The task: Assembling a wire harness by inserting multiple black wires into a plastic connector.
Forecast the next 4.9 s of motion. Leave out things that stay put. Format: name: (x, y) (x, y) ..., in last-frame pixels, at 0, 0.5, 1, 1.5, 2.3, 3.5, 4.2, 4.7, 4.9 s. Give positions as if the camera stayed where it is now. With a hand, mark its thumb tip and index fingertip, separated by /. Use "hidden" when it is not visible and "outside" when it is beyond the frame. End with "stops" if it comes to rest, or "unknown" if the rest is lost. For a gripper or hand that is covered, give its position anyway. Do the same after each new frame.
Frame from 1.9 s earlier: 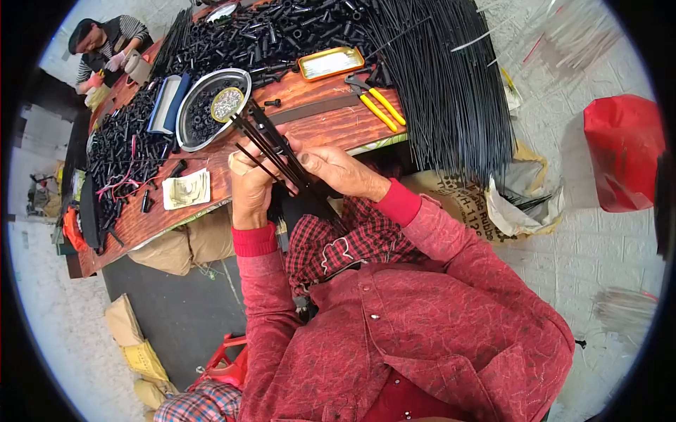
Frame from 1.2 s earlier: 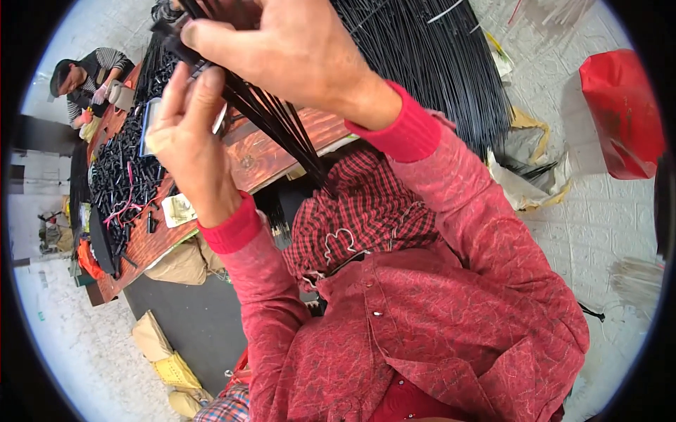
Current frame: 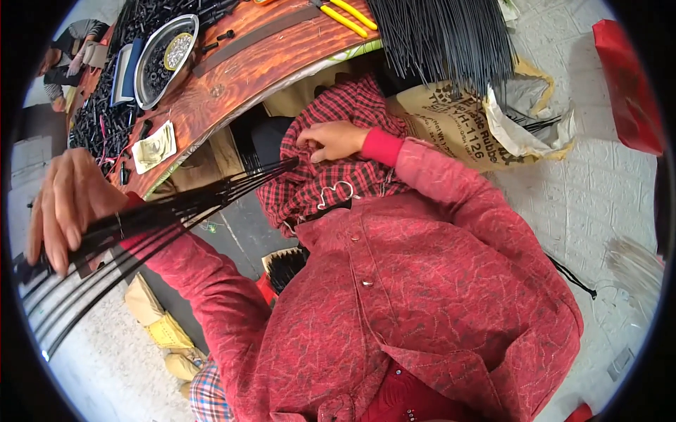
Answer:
black wire bundle with plastic connector: (158, 213) (189, 193) (143, 222) (192, 136) (193, 126) (198, 108) (202, 98) stops
left hand: (47, 234)/(41, 246) (84, 217)/(74, 253) unknown
right hand: (313, 156)/(306, 145) (312, 128)/(317, 127) (326, 137)/(323, 131) (344, 169)/(335, 166) (158, 107)/(164, 91) (196, 127)/(191, 109) (198, 112)/(187, 95) (196, 113)/(186, 99) (195, 113)/(193, 99)

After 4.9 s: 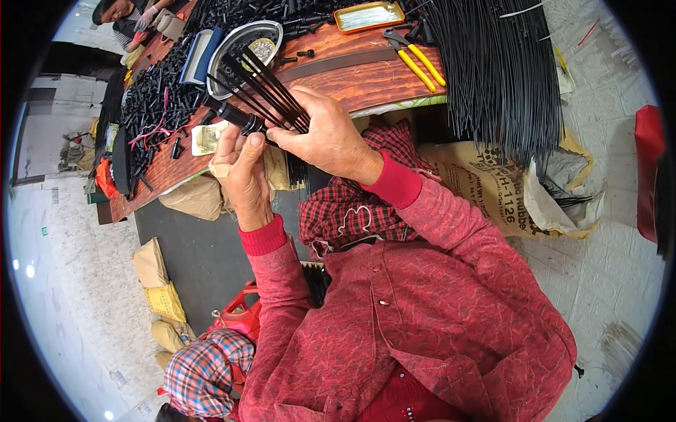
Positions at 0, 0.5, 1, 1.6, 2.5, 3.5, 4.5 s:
black wire bundle with plastic connector: (283, 116) (282, 119) (279, 122) (287, 120) (283, 124) (270, 144) (265, 119)
left hand: (257, 136)/(243, 114) (253, 136)/(240, 115) (258, 137)/(243, 120) (266, 143)/(245, 113) (270, 155)/(264, 115) (246, 167)/(237, 137) (255, 141)/(236, 114)
right hand: (275, 126)/(276, 112) (275, 132)/(281, 116) (276, 136)/(283, 123) (284, 132)/(278, 112) (283, 137)/(271, 121) (277, 157)/(273, 131) (275, 141)/(282, 125)

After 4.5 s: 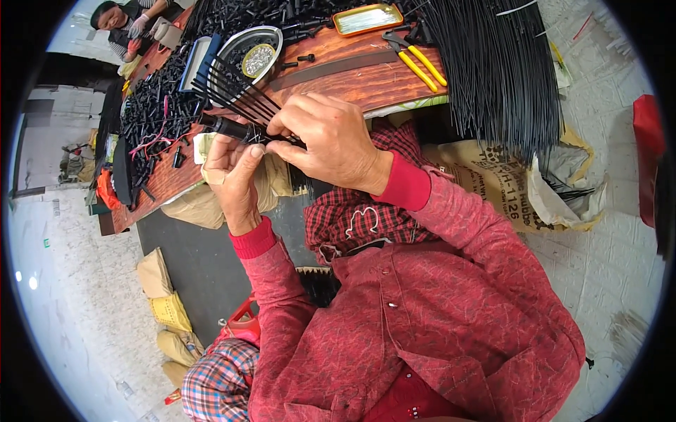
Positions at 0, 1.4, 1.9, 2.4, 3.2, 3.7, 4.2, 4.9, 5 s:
black wire bundle with plastic connector: (266, 124) (264, 141) (265, 146) (265, 148) (265, 153) (263, 157) stops
left hand: (257, 147)/(237, 121) (248, 160)/(234, 130) (246, 167)/(236, 139) (245, 174)/(235, 142) (246, 184)/(235, 151) (243, 182)/(220, 143) (238, 180)/(219, 146) (241, 184)/(214, 148) (240, 185)/(211, 150)
right hand: (278, 146)/(285, 130) (275, 160)/(281, 153) (282, 153)/(286, 142) (273, 157)/(276, 135) (275, 157)/(275, 140) (272, 168)/(274, 148) (273, 167)/(274, 149) stops

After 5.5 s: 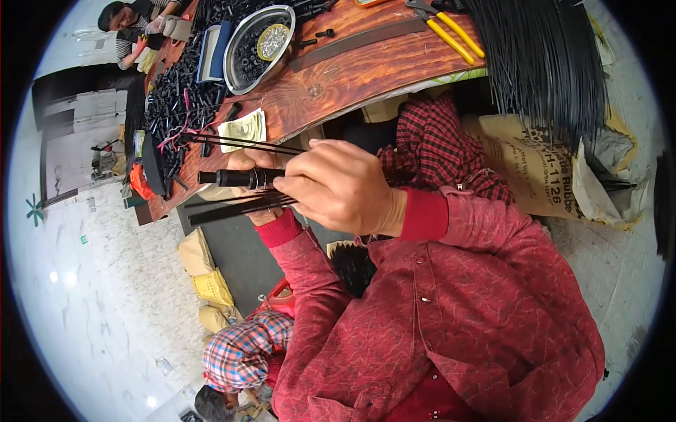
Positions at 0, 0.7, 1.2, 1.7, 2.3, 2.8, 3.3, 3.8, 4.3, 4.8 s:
black wire bundle with plastic connector: (277, 177) (273, 178) (277, 166) (275, 161) (275, 163) (274, 161) (268, 160) (276, 162) (279, 161) (273, 153)
left hand: (244, 176)/(245, 166) (242, 190)/(244, 180) (259, 185)/(246, 160) (255, 184)/(246, 153) (255, 180)/(237, 154) (256, 178)/(243, 152) (259, 179)/(246, 151) (262, 181)/(247, 159) (261, 182)/(244, 154) (258, 175)/(234, 147)
right hand: (301, 199)/(287, 184) (302, 190)/(286, 175) (293, 173)/(291, 159) (287, 169)/(290, 156) (294, 168)/(294, 152) (289, 169)/(292, 154) (292, 173)/(280, 161) (294, 172)/(284, 162) (296, 168)/(285, 157) (282, 161)/(282, 152)

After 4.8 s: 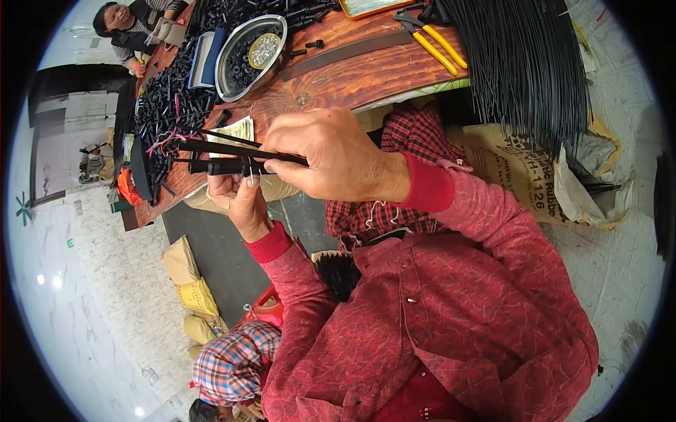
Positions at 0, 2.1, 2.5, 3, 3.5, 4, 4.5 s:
black wire bundle with plastic connector: (266, 156) (271, 157) (272, 155) (275, 137) (275, 134) (279, 141) (275, 154)
left hand: (250, 177)/(227, 150) (248, 178)/(233, 152) (253, 173)/(239, 149) (258, 156)/(241, 127) (264, 157)/(242, 133) (265, 161)/(246, 135) (271, 170)/(251, 152)
right hand: (276, 163)/(276, 154) (280, 169)/(285, 155) (282, 167)/(288, 153) (285, 150)/(295, 134) (287, 148)/(292, 132) (289, 153)/(296, 141) (291, 162)/(297, 151)

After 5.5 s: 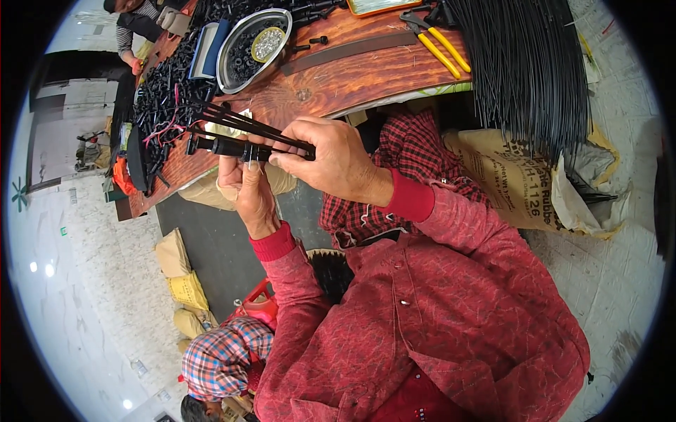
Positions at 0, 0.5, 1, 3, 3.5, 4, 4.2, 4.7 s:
black wire bundle with plastic connector: (270, 142) (273, 148) (271, 149) (276, 135) (275, 136) (284, 128) stops
left hand: (253, 163)/(239, 132) (257, 163)/(239, 132) (258, 161)/(246, 136) (260, 156)/(241, 133) (262, 157)/(242, 137) (272, 151)/(246, 140) stops
right hand: (281, 158)/(291, 144) (285, 164)/(293, 155) (283, 146)/(281, 140) (277, 154)/(280, 142) (278, 153)/(284, 142) (283, 147)/(282, 135) (283, 145)/(281, 137) (291, 147)/(293, 136)

